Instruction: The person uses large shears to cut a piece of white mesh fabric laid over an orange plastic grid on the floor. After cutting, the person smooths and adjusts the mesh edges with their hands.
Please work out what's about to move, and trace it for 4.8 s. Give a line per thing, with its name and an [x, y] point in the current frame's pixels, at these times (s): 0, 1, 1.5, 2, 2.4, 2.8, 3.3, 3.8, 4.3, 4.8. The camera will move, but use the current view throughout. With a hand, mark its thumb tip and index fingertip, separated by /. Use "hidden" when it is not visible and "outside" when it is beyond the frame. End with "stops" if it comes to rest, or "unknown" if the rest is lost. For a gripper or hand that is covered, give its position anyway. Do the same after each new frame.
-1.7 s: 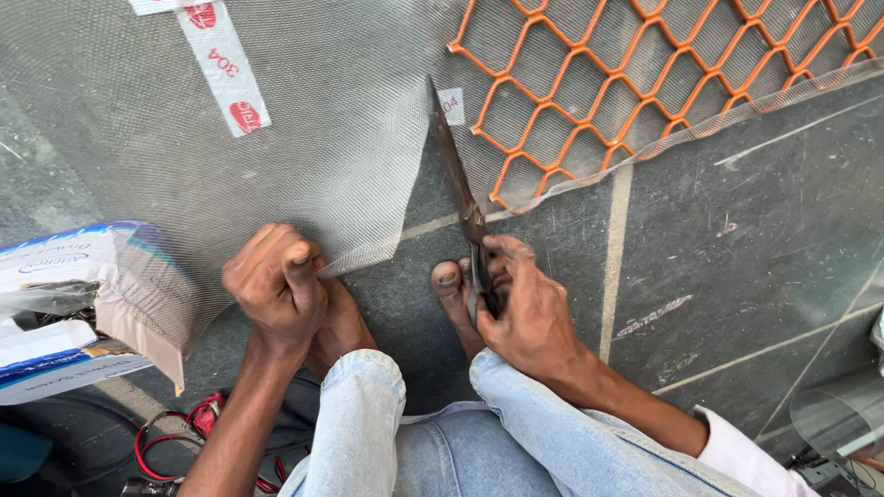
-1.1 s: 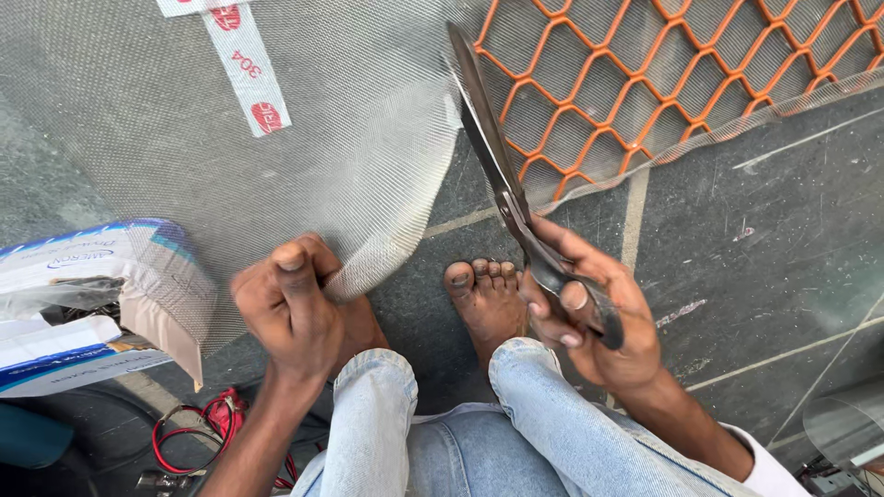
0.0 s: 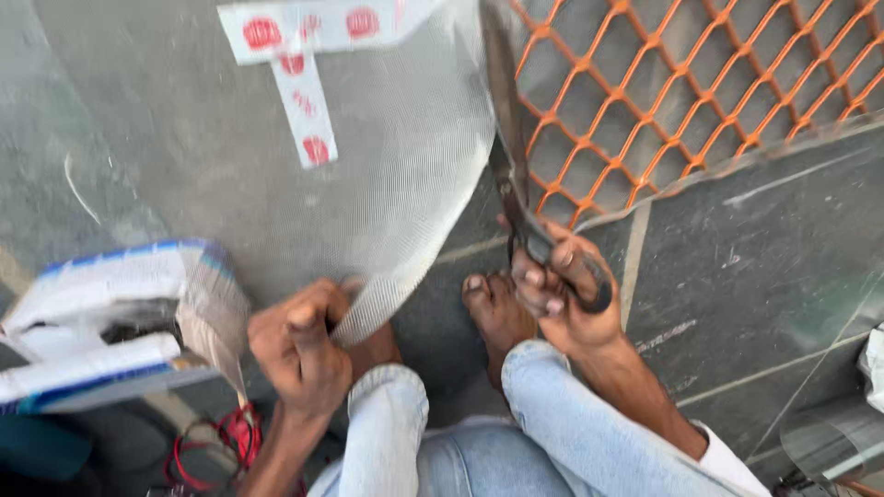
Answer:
large black-handled shears: [512, 186] [505, 183] [503, 170] [498, 166] [499, 152] [489, 147] [485, 134] [480, 110] [481, 105] [543, 211]
piece of white mesh: [297, 152] [303, 149] [300, 143] [296, 145] [292, 145] [283, 139] [286, 136] [283, 130] [277, 131] [249, 139]
left hand: [298, 320]/[319, 333] [277, 320]/[323, 333] [277, 325]/[325, 347] [258, 329]/[317, 353] [249, 330]/[315, 358] [239, 342]/[313, 365] [230, 351]/[315, 369] [223, 352]/[308, 376] [181, 382]/[291, 381] [185, 385]/[244, 411]
right hand: [574, 247]/[507, 221] [550, 239]/[503, 219] [538, 233]/[502, 206] [540, 226]/[499, 198] [528, 225]/[502, 186] [519, 211]/[490, 180] [507, 203]/[485, 172] [510, 174]/[477, 154] [524, 169]/[479, 145] [621, 277]/[535, 250]

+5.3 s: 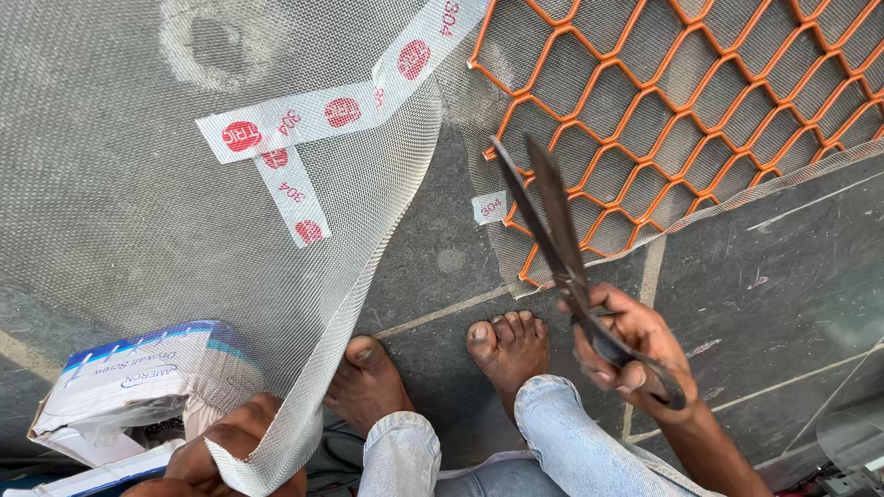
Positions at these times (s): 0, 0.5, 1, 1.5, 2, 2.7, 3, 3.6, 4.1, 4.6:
large black-handled shears: [572, 286] [510, 236] [479, 172] [477, 170] [463, 147] [457, 145] [459, 135] [449, 132] [452, 112] [450, 111]
left hand: [229, 390]/[215, 446] [187, 456]/[282, 459] [201, 453]/[289, 465] [238, 441]/[286, 468] [267, 438]/[280, 472] [250, 458]/[274, 479] [242, 451]/[272, 477] [297, 455]/[262, 488] [293, 461]/[276, 481] [275, 473]/[261, 491]
right hand: [633, 371]/[567, 306] [571, 317]/[511, 270] [530, 251]/[483, 209] [507, 252]/[482, 208] [511, 226]/[465, 192] [489, 230]/[461, 193] [506, 210]/[462, 184] [475, 211]/[451, 181] [505, 182]/[455, 164] [486, 188]/[454, 164]

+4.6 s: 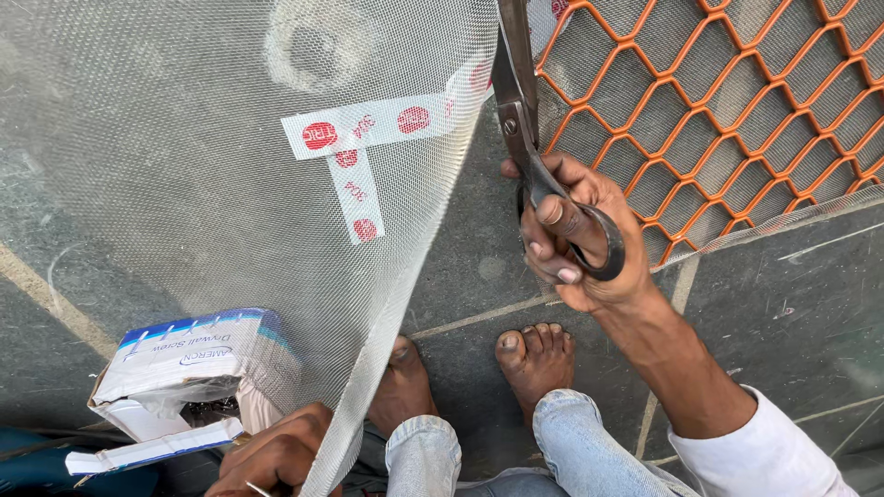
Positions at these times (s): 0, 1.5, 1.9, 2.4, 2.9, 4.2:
large black-handled shears: [518, 124] [516, 111] [514, 97] [519, 70] [524, 78] [519, 58]
piece of white mesh: [311, 186] [300, 175] [295, 172] [299, 170] stops
left hand: [327, 459]/[307, 477] [333, 480]/[308, 484] [326, 447]/[315, 468] [339, 477]/[312, 478] outside/[310, 491] [308, 458]/[297, 480]
right hand: [551, 198]/[512, 175] [534, 186]/[508, 166] [545, 166]/[504, 157] [581, 131]/[503, 127] [537, 148]/[509, 132] [568, 119]/[516, 120]

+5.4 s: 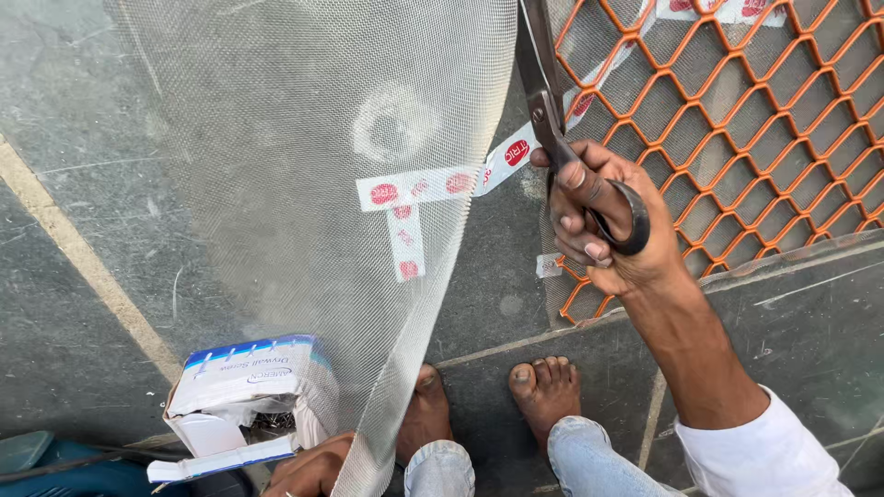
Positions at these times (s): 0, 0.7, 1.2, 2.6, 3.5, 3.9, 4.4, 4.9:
large black-handled shears: [546, 115] [549, 76] [614, 215] [726, 312] [642, 345] [611, 298] [610, 271] [598, 240]
piece of white mesh: [338, 207] [339, 203] [322, 200] hidden [529, 411] [510, 383] [482, 325] [445, 300]
left hand: [353, 467]/[349, 476] [346, 461]/[352, 440] [348, 439]/[360, 430] unknown
right hand: [578, 160]/[542, 161] [594, 116]/[537, 127] [616, 290]/[621, 232] [715, 365]/[758, 312] [692, 397]/[643, 360] [641, 351]/[600, 310] [651, 319]/[597, 292] [635, 289]/[586, 263]

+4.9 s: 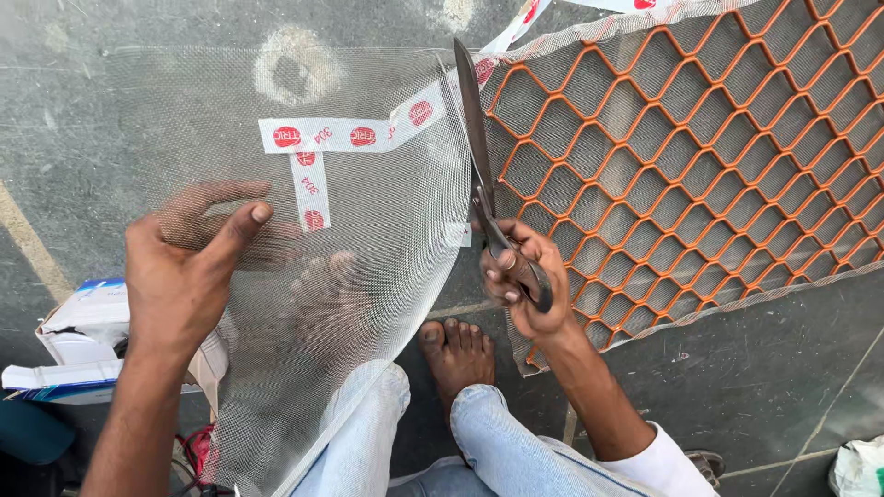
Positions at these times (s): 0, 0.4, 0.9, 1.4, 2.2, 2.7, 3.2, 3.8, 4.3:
large black-handled shears: [485, 204] [480, 195] [473, 192] [474, 166] [467, 166] [467, 144] [462, 155] [465, 152] [470, 130]
piece of white mesh: [304, 228] [290, 213] stops
left hand: [263, 208]/[256, 195] [252, 211]/[246, 201] [236, 215]/[225, 211] [236, 224]/[224, 217] [234, 228]/[218, 234] [234, 232]/[216, 239] [222, 241]/[205, 255] [226, 242]/[203, 254] [219, 244]/[182, 283]
right hand: [508, 249]/[480, 230] [501, 243]/[476, 224] [484, 245]/[472, 224] [499, 215]/[470, 203] [476, 218]/[462, 202] [493, 193]/[460, 187] [476, 189]/[451, 191] [475, 183]/[450, 182] [499, 155]/[468, 184]

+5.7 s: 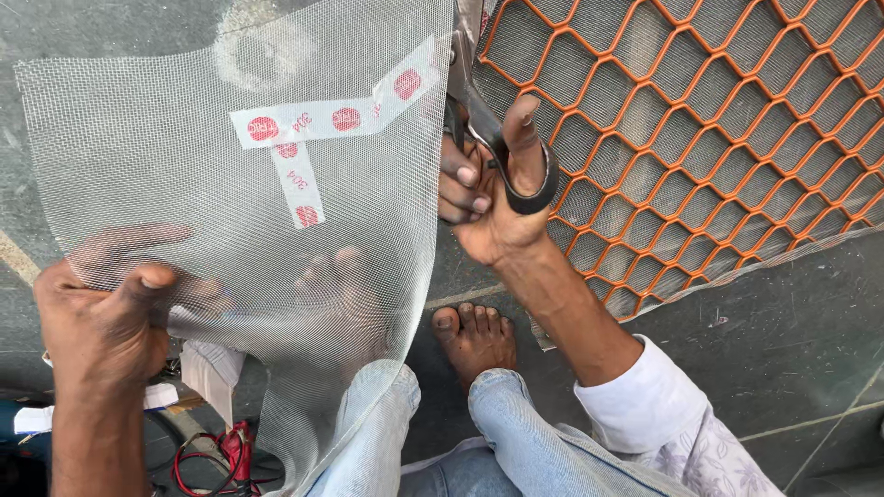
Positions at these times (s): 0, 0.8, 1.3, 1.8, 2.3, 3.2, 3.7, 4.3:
large black-handled shears: [461, 69] [463, 65] [463, 56] [468, 53] [472, 64] [466, 61] [457, 71] [627, 40]
piece of white mesh: [262, 214] [261, 212] [265, 211] [254, 208] [245, 214] [226, 212] [211, 212] [94, 406]
left hand: [164, 266]/[140, 305] [158, 267]/[147, 269] [143, 264]/[128, 245] [125, 256]/[110, 241] [99, 254]/[89, 225] [77, 253]/[71, 227] [51, 254]/[49, 226] [365, 270]/[345, 248]
right hand: [540, 113]/[444, 117] [546, 107]/[462, 129] [557, 100]/[445, 112] [577, 95]/[440, 116] [589, 108]/[448, 127] [604, 96]/[451, 126] [549, 120]/[441, 139] [734, 141]/[576, 97]

